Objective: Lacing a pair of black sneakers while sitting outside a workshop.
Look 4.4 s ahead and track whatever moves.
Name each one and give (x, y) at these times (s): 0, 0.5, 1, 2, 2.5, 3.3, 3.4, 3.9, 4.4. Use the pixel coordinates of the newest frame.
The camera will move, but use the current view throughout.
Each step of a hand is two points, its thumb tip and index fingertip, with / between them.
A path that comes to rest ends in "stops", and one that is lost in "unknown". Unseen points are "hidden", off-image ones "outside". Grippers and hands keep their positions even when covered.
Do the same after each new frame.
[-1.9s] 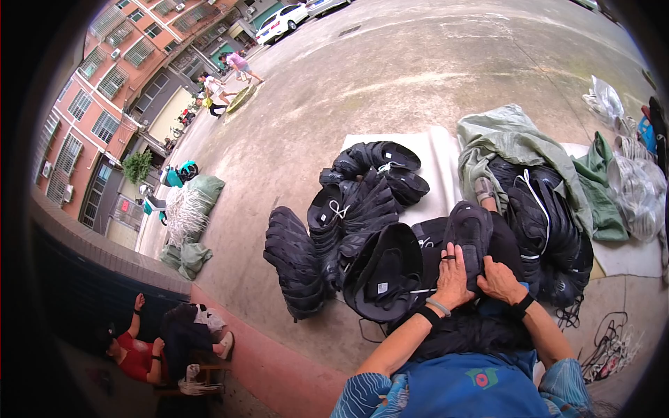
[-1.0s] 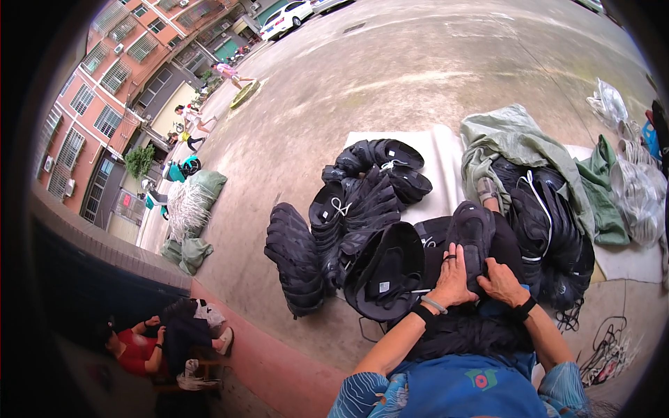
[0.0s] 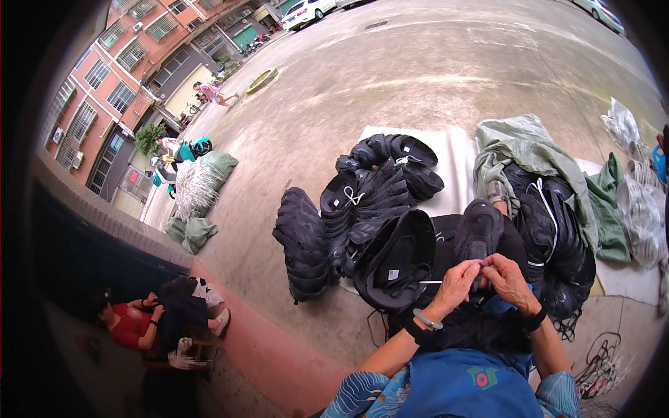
black shoelace: (481, 262) (471, 268) (470, 267) (480, 242) stops
left hand: (477, 265)/(482, 268) (462, 262)/(467, 256) (452, 269)/(453, 261) (463, 241)/(461, 244) (465, 241)/(458, 246) (469, 241)/(462, 243) (469, 242)/(462, 244) stops
right hand: (485, 269)/(483, 270) (479, 273)/(476, 274) (491, 259)/(487, 261) (496, 250)/(495, 249) (485, 245)/(487, 245) (481, 242)/(482, 243) (482, 243)/(482, 243) (484, 244)/(485, 240) (488, 240)/(489, 234)

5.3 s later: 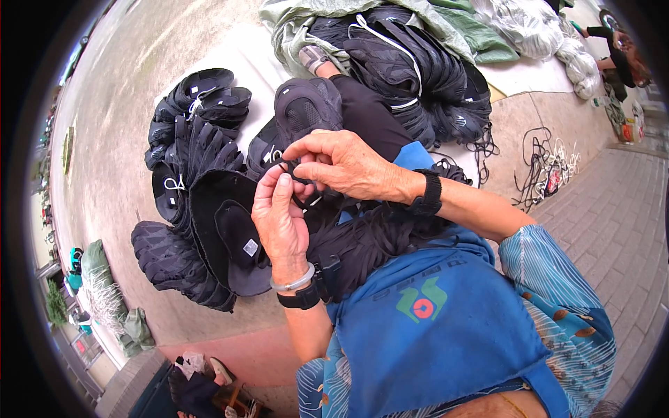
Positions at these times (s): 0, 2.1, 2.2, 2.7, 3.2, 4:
black shoelace: (290, 169) (338, 201) (339, 199) (362, 194) (360, 199) (310, 135)
left hand: (283, 178)/(281, 168) (329, 221)/(342, 206) (340, 217)/(350, 202) (352, 202)/(363, 192) (162, 371)/(148, 358) (291, 165)/(292, 172)
right hand: (299, 168)/(288, 162) (360, 208)/(342, 193) (357, 211)/(339, 196) (370, 168)/(355, 184) (640, 84)/(634, 74) (370, 196)/(370, 177)

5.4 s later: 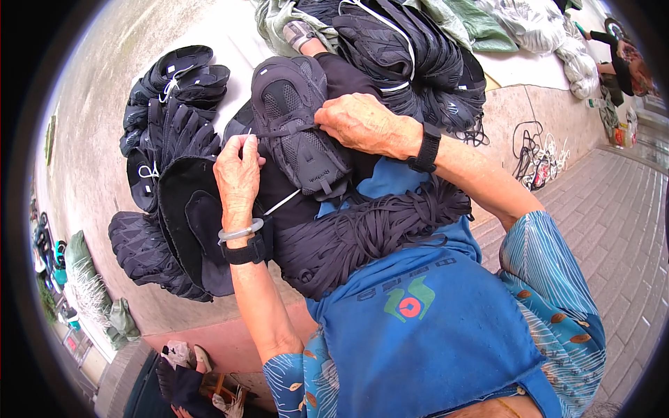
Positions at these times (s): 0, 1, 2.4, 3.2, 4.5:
black sneaker upper: (296, 123) (294, 126) (293, 126) (292, 129) (285, 109)
black shoelace: (289, 127) (290, 122) (284, 124) (287, 126) (275, 124)
left hand: (251, 137)/(253, 142) (269, 162)/(273, 159) (256, 141)/(256, 145) (265, 135)/(255, 135) (268, 133)/(261, 133)
right hand: (327, 128)/(327, 122) (347, 135)/(347, 125) (311, 111)/(319, 106) (305, 114)/(314, 109) (291, 119)/(297, 110)

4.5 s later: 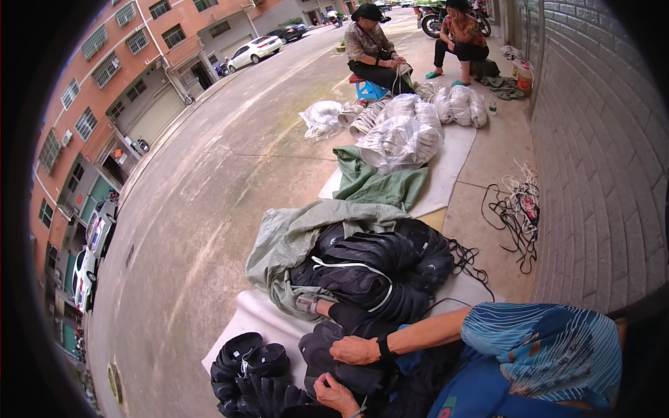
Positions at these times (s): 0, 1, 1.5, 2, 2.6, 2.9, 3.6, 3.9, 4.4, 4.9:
black shoelace: (330, 368) (337, 376) (340, 362) (341, 363) (341, 365) (342, 360) (333, 366) (337, 373) hidden hidden
left hand: (329, 374)/(326, 377) (340, 389)/(330, 382) (343, 367)/(335, 373) (344, 367)/(339, 372) (346, 367)/(340, 370) (344, 363)/(342, 367) (347, 381)/(328, 377) (343, 380)/(323, 372) (340, 372)/(328, 366) (341, 365)/(330, 361)
right hand: (338, 361)/(338, 354) (356, 372)/(350, 365) (361, 362)/(356, 354) (362, 359)/(351, 358) (362, 361)/(348, 359) (360, 363)/(345, 357) (365, 402)/(360, 398) (342, 374)/(340, 369) (343, 366)/(342, 361) (336, 361)/(338, 354)

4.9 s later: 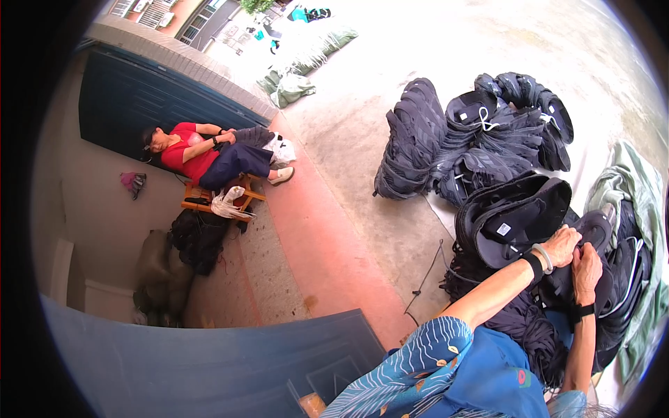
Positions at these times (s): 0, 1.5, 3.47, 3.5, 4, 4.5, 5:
black sneaker upper: (587, 238) (584, 237) (586, 242) (586, 243) (583, 237) (573, 244) (576, 247)
left hand: (570, 250)/(576, 240) (570, 259)/(577, 243) (566, 271)/(579, 242) (567, 271)/(579, 242) (566, 271)/(575, 244) (251, 185)/(222, 189) (275, 212)/(251, 223)
right hand: (577, 249)/(583, 254) (587, 239)/(587, 238) (593, 245)/(589, 246) (593, 244)/(589, 246) (591, 239)/(586, 243) (588, 234)/(583, 239) (590, 229)/(587, 235)

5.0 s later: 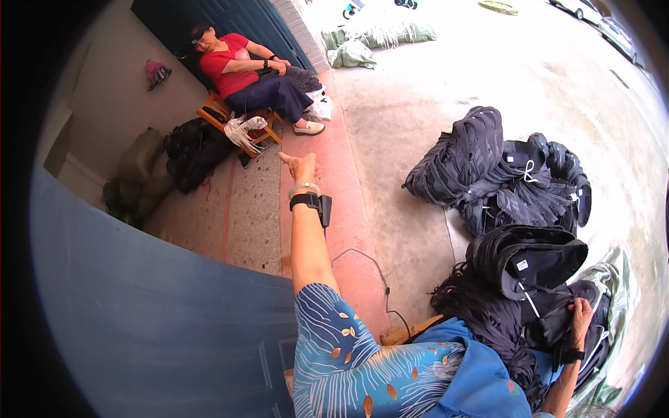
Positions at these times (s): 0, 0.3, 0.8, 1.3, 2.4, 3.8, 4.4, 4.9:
left hand: (311, 157)/(278, 157) (387, 180)/(385, 184) (502, 317)/(511, 297) (504, 334)/(521, 307) (506, 331)/(521, 307) (510, 329)/(523, 306) (512, 327)/(523, 305) unknown

